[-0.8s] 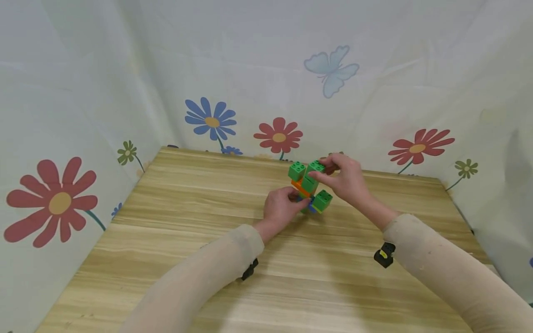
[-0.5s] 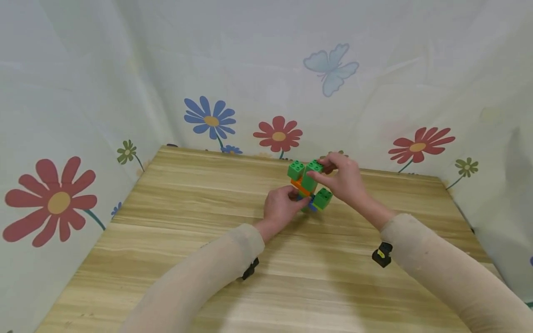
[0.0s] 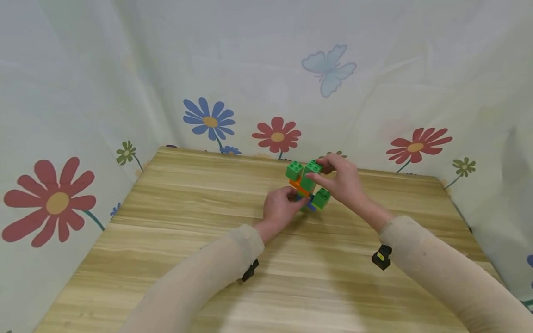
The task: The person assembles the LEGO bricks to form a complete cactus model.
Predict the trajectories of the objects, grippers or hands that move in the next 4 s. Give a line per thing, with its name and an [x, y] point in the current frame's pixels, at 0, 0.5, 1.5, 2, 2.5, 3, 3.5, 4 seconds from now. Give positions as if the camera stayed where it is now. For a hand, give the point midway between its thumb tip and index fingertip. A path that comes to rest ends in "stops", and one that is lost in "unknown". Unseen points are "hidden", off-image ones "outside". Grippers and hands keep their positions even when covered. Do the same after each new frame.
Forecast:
green LEGO cactus model: [306, 188] [305, 187] [307, 188] [307, 188] [306, 189] [304, 189] [295, 194] [289, 199]
left hand: [299, 196] [298, 195] [284, 172] [288, 172] [287, 173] [284, 173] [273, 178] [267, 187]
right hand: [306, 171] [309, 168] [326, 192] [324, 197] [320, 200] [319, 196] [312, 197] [305, 201]

